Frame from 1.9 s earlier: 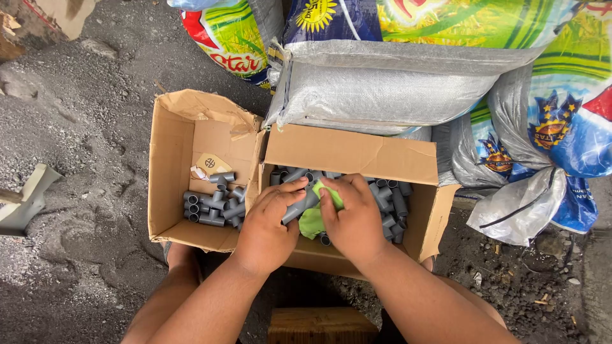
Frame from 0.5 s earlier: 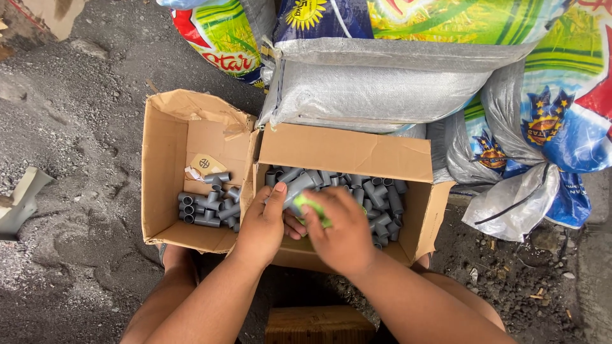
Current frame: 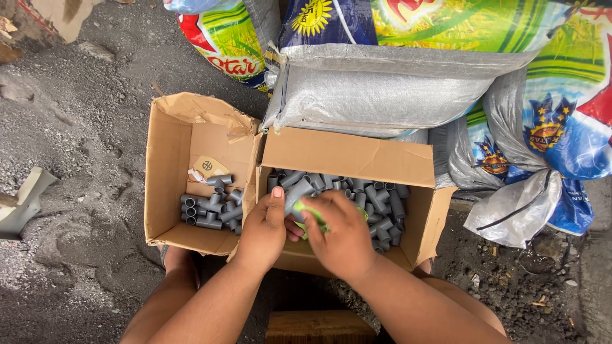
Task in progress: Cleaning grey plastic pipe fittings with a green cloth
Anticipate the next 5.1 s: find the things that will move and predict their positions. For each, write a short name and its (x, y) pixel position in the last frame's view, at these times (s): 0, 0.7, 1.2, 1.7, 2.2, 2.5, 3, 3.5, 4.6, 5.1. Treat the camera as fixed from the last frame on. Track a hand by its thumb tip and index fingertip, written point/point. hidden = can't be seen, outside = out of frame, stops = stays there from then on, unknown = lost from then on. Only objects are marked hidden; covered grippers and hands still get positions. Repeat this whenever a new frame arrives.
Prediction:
green cloth: (316, 214) (321, 213) (389, 205) (436, 212) (419, 218) (398, 212) (381, 204) (367, 206) (356, 200) (354, 199)
grey plastic tee fitting: (297, 193) (246, 191) hidden hidden hidden hidden hidden hidden hidden hidden
grey plastic tee fitting: hidden hidden hidden hidden hidden (343, 202) (318, 187) (319, 185) (317, 189) (311, 195)
left hand: (277, 190)/(294, 210) (232, 191)/(255, 201) (257, 195)/(259, 200) (322, 239)/(312, 227) (331, 226)/(321, 219) (334, 197)/(336, 217) (305, 182)/(308, 192) (305, 190)/(312, 182) (316, 199)/(316, 176) (319, 204)/(313, 178)
right hand: (306, 212)/(300, 201) (341, 181)/(339, 174) (441, 167)/(449, 160) (460, 185)/(465, 175) (429, 201)/(427, 190) (399, 207)/(397, 188) (362, 195)/(364, 172) (323, 202)/(326, 186) (330, 199)/(327, 177) (336, 190)/(335, 170)

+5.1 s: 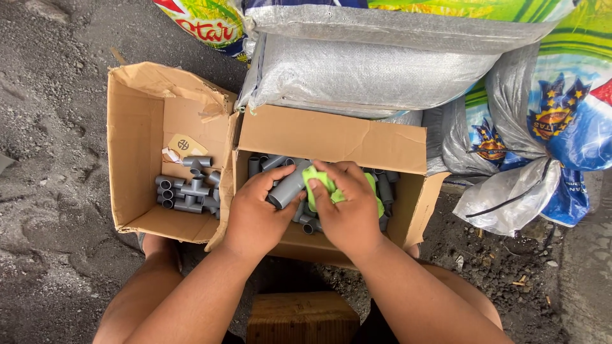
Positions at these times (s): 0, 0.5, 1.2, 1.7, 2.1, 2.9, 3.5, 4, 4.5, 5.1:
green cloth: (337, 191) (337, 192) (339, 196) (321, 196) (327, 196) (326, 192) (330, 191) (340, 196) (341, 197) (335, 195)
grey plastic tee fitting: (290, 185) (291, 193) (281, 194) (286, 192) (289, 196) (296, 188) (291, 180) (285, 186) (283, 187) (289, 195)
left hand: (299, 195)/(293, 167) (295, 198)/(297, 176) (285, 193)/(278, 186) (289, 189)/(281, 191) (291, 192)/(283, 195) (285, 197)/(285, 199) (299, 202)/(270, 151) (298, 200)/(286, 157) (292, 201)/(282, 158) (297, 206)/(292, 162)
right hand: (317, 181)/(315, 159) (314, 182)/(315, 164) (300, 191)/(294, 171) (310, 179)/(304, 165) (310, 183)/(305, 170) (323, 170)/(319, 159) (323, 173)/(318, 186) (305, 193)/(312, 188) (292, 197)/(301, 198) (305, 186)/(310, 183)

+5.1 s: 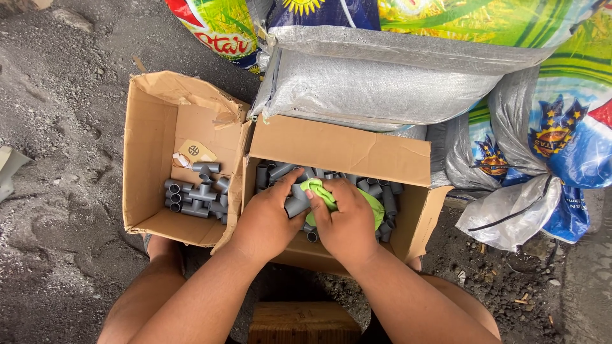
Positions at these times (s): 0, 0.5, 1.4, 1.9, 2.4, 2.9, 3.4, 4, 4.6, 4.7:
green cloth: (342, 202) (346, 203) (334, 202) (347, 205) (347, 208) (338, 199) (346, 205) (346, 212) (322, 206) (328, 209)
grey plastic tee fitting: (297, 200) (297, 197) (296, 198) (294, 193) (293, 190) (294, 190) (295, 195) (297, 185) (288, 195) (288, 200)
left hand: (304, 211)/(301, 169) (302, 209)/(299, 166) (293, 209)/(309, 178) (300, 206)/(299, 167) (299, 213)/(285, 156) (304, 207)/(292, 168) (315, 215)/(297, 192) (290, 199)/(289, 191) (287, 182)/(277, 165) (289, 185)/(297, 181)
right hand: (313, 192)/(319, 189) (314, 197)/(318, 194) (321, 192)/(319, 186) (316, 202)/(316, 194) (303, 215)/(302, 200) (321, 197)/(320, 188) (314, 201)/(314, 196) (299, 219)/(302, 217) (310, 199)/(314, 194) (306, 209)/(310, 197)

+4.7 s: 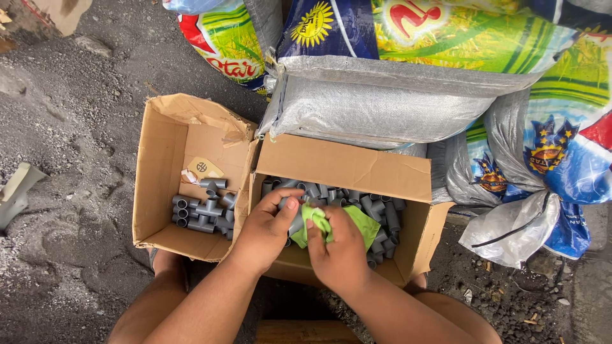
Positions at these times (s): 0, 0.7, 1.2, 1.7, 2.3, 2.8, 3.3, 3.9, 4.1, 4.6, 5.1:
green cloth: (333, 224) (331, 222) (325, 217) (333, 221) (330, 222) (320, 219) (327, 219) (336, 224) (322, 219) (333, 223) (341, 229)
grey plastic tee fitting: (295, 214) (298, 213) (302, 210) (299, 198) (292, 200) (296, 203) (302, 200) (301, 203) (302, 215) (296, 200) (298, 198)
left hand: (295, 200)/(303, 196) (289, 198)/(304, 200) (284, 195)/(303, 193) (287, 200)/(293, 186) (294, 201)/(295, 177) (295, 203)/(291, 179) (304, 211)/(299, 181) (291, 200)/(296, 188) (292, 201)/(295, 198) (291, 202)/(288, 174) (285, 204)/(280, 180)
right hand: (311, 223)/(315, 212) (313, 219)/(318, 218) (322, 207)/(327, 204) (312, 223)/(313, 219) (315, 221)/(315, 211) (324, 206)/(325, 196) (319, 216)/(321, 212) (306, 230)/(303, 213) (317, 213)/(320, 198) (312, 224)/(309, 214) (299, 236)/(293, 224)

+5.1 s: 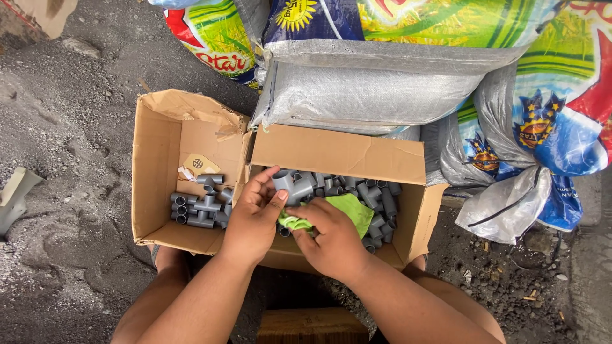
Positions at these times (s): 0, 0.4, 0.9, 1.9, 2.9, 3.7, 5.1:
green cloth: (337, 214) (327, 213) (317, 207) (324, 209) (328, 210) (318, 207) (315, 209)
grey plastic tee fitting: (294, 187) (283, 196) (279, 198) (282, 196) (277, 209) (282, 202) (279, 209)
left hand: (281, 193)/(274, 171) (268, 190)/(270, 171) (265, 185)/(278, 179) (294, 200)/(285, 183) (277, 197)/(279, 222) (286, 192)/(289, 219) (275, 196)/(288, 194)
right hand: (296, 223)/(289, 212) (294, 217)/(285, 204) (294, 200)/(289, 185) (298, 207)/(293, 193) (300, 209)/(293, 196) (305, 201)/(307, 192) (300, 212)/(290, 195)

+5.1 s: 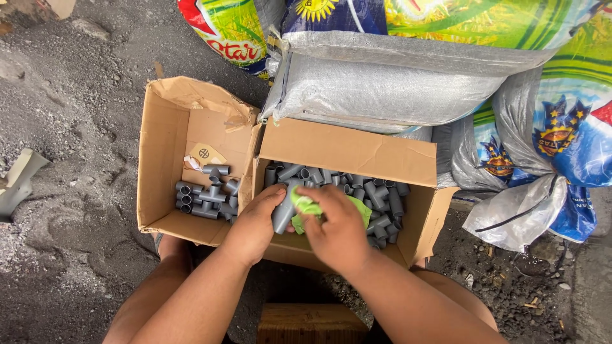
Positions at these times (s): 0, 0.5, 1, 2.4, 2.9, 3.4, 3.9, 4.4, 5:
green cloth: (323, 208) (332, 213) (331, 214) (317, 210) (322, 209) (331, 215) (332, 217) (326, 214) (316, 200)
grey plastic tee fitting: (286, 205) (283, 206) (279, 199) (281, 200) (281, 202) (282, 197) (287, 203) (285, 193) (291, 194)
left hand: (282, 192)/(295, 191) (278, 196)/(284, 194) (268, 197)/(271, 175) (273, 183)/(284, 177) (273, 182)/(285, 179) (266, 183)/(286, 183) (268, 188)/(288, 184) (278, 189)/(289, 180) (299, 205)/(294, 171)
right hand: (307, 210)/(298, 193) (298, 222)/(283, 205) (295, 228)/(284, 208) (302, 211)/(297, 190) (299, 209)/(295, 191) (294, 223)/(283, 204) (297, 230)/(279, 210) (294, 215)/(294, 203) (317, 186)/(331, 177)

